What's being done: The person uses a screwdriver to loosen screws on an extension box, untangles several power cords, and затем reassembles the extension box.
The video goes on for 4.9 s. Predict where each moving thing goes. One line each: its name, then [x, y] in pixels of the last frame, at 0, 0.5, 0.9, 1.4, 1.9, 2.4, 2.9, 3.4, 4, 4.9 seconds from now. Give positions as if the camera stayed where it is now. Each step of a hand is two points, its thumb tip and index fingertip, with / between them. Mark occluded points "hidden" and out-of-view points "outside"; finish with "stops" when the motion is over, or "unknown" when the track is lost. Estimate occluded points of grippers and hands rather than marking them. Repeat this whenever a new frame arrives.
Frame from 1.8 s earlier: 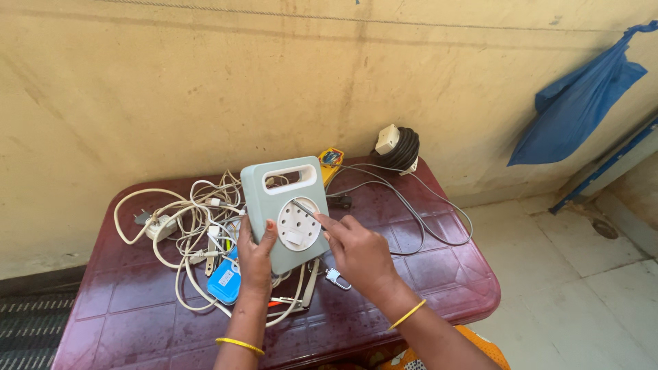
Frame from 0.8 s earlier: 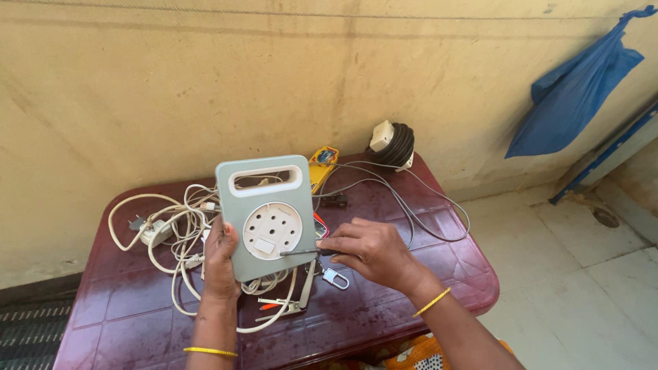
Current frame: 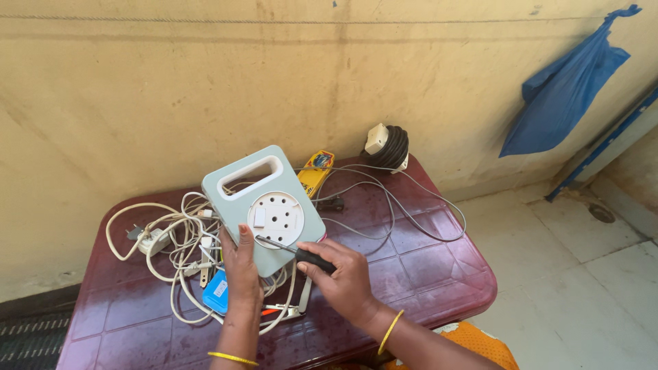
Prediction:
pale green extension reel box: [265, 211] [220, 209] [236, 210] [263, 215] [266, 210] [263, 219] [264, 224] [282, 232] [253, 213] [259, 216]
black-handled screwdriver: [298, 253] [361, 204] [313, 241] [283, 260] [294, 254] [310, 238] [321, 246] [325, 260] [325, 232] [301, 259]
left hand: [241, 225]/[238, 212] [183, 230]/[195, 209] [202, 226]/[209, 207] [232, 227]/[235, 215] [255, 225]/[243, 216] [233, 229]/[236, 215] [236, 231]/[237, 213] [248, 239]/[254, 219] [221, 223]/[229, 214] [224, 226]/[232, 214]
right hand: [300, 265]/[300, 243] [366, 213]/[361, 198] [318, 258]/[312, 231] [295, 283]/[280, 255] [307, 278]/[283, 247] [317, 253]/[313, 221] [340, 253]/[324, 241] [341, 265]/[328, 256] [324, 246]/[321, 226] [310, 274]/[300, 251]

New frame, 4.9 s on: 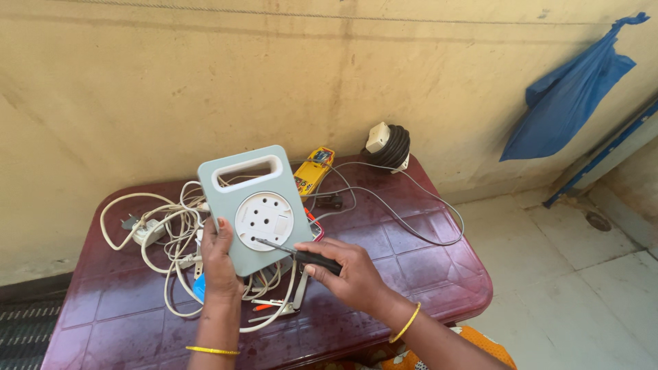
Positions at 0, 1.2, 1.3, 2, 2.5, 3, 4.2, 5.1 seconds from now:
pale green extension reel box: [257, 210] [233, 209] [240, 212] [260, 217] [258, 205] [233, 210] [242, 224] [67, 219]
black-handled screwdriver: [298, 254] [323, 240] [317, 244] [312, 257] [289, 259] [338, 215] [345, 199] [449, 184]
grey power cord with black plug: [401, 219] [401, 219] [401, 219] [401, 219] [401, 219] [401, 219] [405, 240] [415, 198]
left hand: [221, 218]/[230, 207] [193, 223]/[204, 200] [203, 223]/[208, 202] [221, 225]/[230, 206] [226, 218]/[228, 198] [191, 221]/[204, 202] [196, 231]/[211, 207] [17, 265]/[48, 215]
right hand: [307, 269]/[298, 246] [328, 253]/[325, 232] [324, 258]/[316, 238] [320, 269]/[309, 251] [293, 274]/[291, 253] [331, 228]/[333, 209] [343, 210]/[347, 201] [451, 189]/[448, 185]

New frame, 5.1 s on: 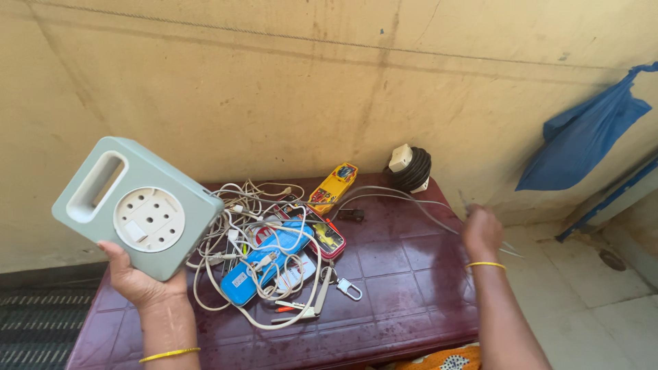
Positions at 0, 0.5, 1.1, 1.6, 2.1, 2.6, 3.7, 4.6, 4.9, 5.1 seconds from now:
pale green extension reel box: [138, 208] [174, 205] [239, 222] [250, 220] [231, 207] [269, 212] [301, 211] [294, 223] [307, 224] [310, 220]
black-handled screwdriver: [469, 210] [342, 222] [389, 212] [405, 227] [431, 209] [319, 258] [318, 248] [336, 249] stops
grey power cord with black plug: [437, 220] [426, 224] [450, 236] [454, 235] [451, 227] stops
left hand: [98, 243]/[120, 204] [129, 239]/[156, 198] [193, 231]/[205, 205] [208, 225]/[223, 204] [193, 217]/[206, 200] [237, 218]/[243, 206] [281, 221]/[276, 210] [267, 226]/[266, 215] [282, 225]/[282, 218] [297, 224]/[289, 219]
right hand: [471, 214]/[468, 210] [342, 235]/[339, 208] [390, 220]/[391, 215] [399, 244]/[403, 221] [423, 209]/[424, 198] [322, 275]/[314, 246] [320, 266]/[315, 240] [344, 265]/[337, 243] [338, 271]/[323, 249] [348, 270]/[326, 242]

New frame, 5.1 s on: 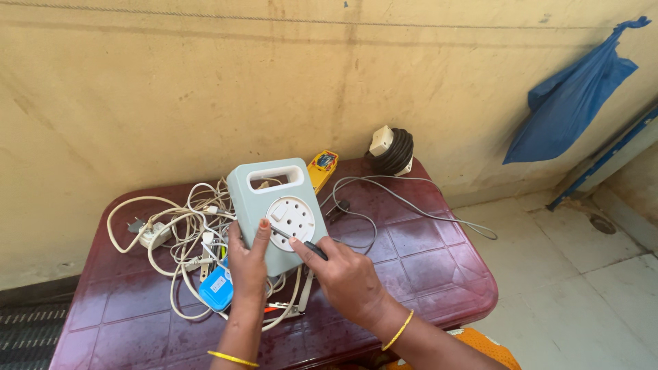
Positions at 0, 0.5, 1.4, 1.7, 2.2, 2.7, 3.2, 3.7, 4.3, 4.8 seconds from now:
pale green extension reel box: [280, 214] [282, 212] [277, 229] [292, 225] [268, 223] [281, 228] [287, 214] [251, 204] [189, 201] [130, 208]
black-handled screwdriver: [301, 244] [305, 227] [330, 263] [296, 303] [329, 252] [322, 264] [310, 252] [354, 198] [376, 203] [396, 217]
grey power cord with black plug: [423, 213] [423, 213] [423, 213] [423, 213] [423, 213] [423, 213] [423, 213] [423, 213] [419, 220] [381, 232]
left hand: [264, 220]/[258, 214] [270, 219]/[260, 209] [236, 238]/[249, 213] [255, 231]/[259, 208] [230, 231]/[233, 209] [252, 237]/[251, 216] [255, 222]/[256, 206] [218, 220]/[225, 205] [147, 231]/[167, 201] [89, 238]/[108, 206]
right hand: [320, 265]/[293, 238] [316, 245]/[302, 219] [343, 276]/[328, 257] [312, 313]/[295, 299] [344, 261]/[335, 251] [339, 272]/[328, 263] [317, 269]/[312, 246] [359, 208]/[358, 192] [373, 214]/[376, 198] [386, 228]/[392, 230]

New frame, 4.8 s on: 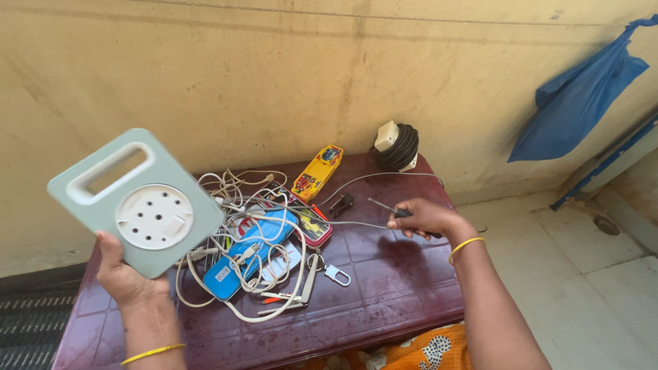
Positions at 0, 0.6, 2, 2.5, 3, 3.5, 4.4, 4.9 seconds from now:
pale green extension reel box: [138, 203] [192, 208] [120, 204] [238, 203] [274, 212] [284, 210] [264, 214] [271, 205]
black-handled screwdriver: [399, 213] [334, 220] [406, 197] [302, 248] [291, 248] [312, 216] [307, 254] [301, 247]
grey power cord with black plug: [385, 227] [410, 223] [395, 213] [418, 222] stops
left hand: [98, 233]/[116, 202] [146, 228]/[162, 201] [86, 234]/[101, 206] [202, 215]/[206, 207] [245, 219]/[246, 212] [278, 221]/[255, 210] [227, 224]/[231, 206] [243, 215]/[243, 205]
right hand: [389, 224]/[395, 226] [324, 232]/[323, 220] [399, 209]/[407, 183] [311, 261]/[306, 237] [299, 266]/[291, 245] [325, 242]/[310, 213] [322, 266]/[308, 253] [304, 264]/[298, 242]

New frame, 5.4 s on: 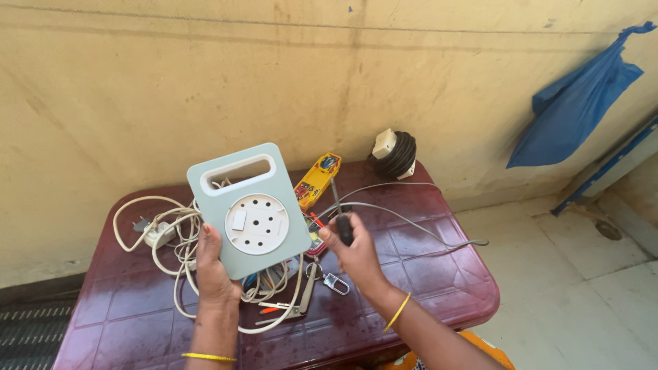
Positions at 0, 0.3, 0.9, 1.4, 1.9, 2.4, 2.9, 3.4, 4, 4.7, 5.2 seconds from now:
pale green extension reel box: [250, 211] [267, 210] [237, 206] [263, 211] [276, 207] [253, 215] [271, 225] [286, 216] [253, 206] [278, 209] [266, 211]
black-handled screwdriver: [340, 216] [329, 226] [322, 221] [283, 256] [294, 237] [321, 236] [321, 256] [308, 249] [324, 216] [296, 244] [337, 210]
left hand: [208, 225]/[221, 209] [219, 224]/[235, 209] [218, 227]/[213, 209] [239, 227]/[235, 209] [276, 231]/[249, 209] [222, 229]/[223, 212] [236, 238]/[240, 212] [251, 227]/[255, 210] [224, 223]/[228, 209] [256, 227]/[254, 213] [239, 225]/[239, 210]
right hand: [323, 230]/[331, 226] [311, 241]/[318, 230] [322, 234]/[322, 210] [294, 275]/[284, 253] [302, 259]/[291, 233] [329, 244]/[328, 221] [339, 263]/[329, 252] [313, 269]/[306, 249] [333, 236]/[331, 209] [305, 270]/[289, 242] [338, 229]/[338, 203]

